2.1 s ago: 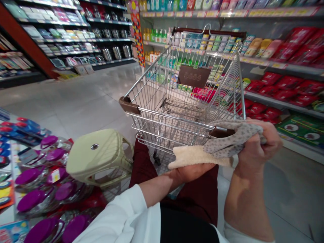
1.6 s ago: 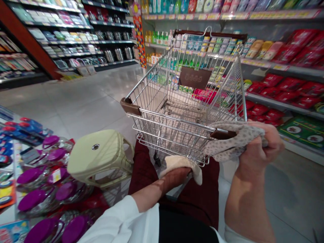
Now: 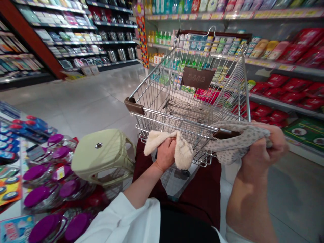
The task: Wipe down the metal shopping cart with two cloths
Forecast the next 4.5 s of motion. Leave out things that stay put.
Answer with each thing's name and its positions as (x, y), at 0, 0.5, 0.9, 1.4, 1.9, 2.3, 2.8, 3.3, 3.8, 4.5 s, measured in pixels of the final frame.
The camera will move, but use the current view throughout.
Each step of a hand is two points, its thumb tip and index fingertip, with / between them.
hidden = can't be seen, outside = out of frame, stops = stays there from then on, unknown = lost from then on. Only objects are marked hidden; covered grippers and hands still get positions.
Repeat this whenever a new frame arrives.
cream cloth: (173, 145) (153, 134) (156, 142) (148, 138) (162, 149) (172, 156) (196, 150) (191, 150) (175, 160) (177, 88)
grey dotted cloth: (237, 142) (237, 142) (236, 142) (236, 141) (234, 140) (235, 140) (236, 140) (235, 139) (235, 139) (226, 135)
metal shopping cart: (192, 103) (193, 104) (192, 103) (192, 103) (190, 102) (190, 101) (191, 102) (190, 102) (190, 101) (199, 98)
left hand: (179, 146)/(178, 144) (158, 127)/(155, 127) (159, 139)/(156, 137) (142, 128)/(141, 128) unknown
right hand: (254, 136)/(247, 130) (254, 136)/(247, 130) (252, 134)/(244, 128) (254, 135)/(246, 129) (254, 134)/(246, 128) (253, 135)/(246, 129) (254, 134)/(247, 128) (254, 134)/(245, 129) (254, 133)/(246, 128) (243, 133)/(236, 128)

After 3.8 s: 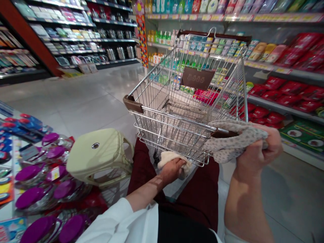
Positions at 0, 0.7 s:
cream cloth: (173, 161) (177, 88)
grey dotted cloth: (234, 140) (225, 137)
metal shopping cart: (190, 102) (199, 99)
left hand: (179, 169)/(185, 164) (169, 95)/(169, 80)
right hand: (253, 135)/(245, 130) (243, 135)/(235, 130)

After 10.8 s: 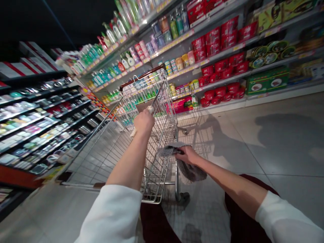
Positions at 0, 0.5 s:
grey dotted cloth: (183, 161) (200, 160)
metal shopping cart: (136, 140) (143, 138)
right hand: (174, 154)/(175, 154) (189, 156)/(191, 155)

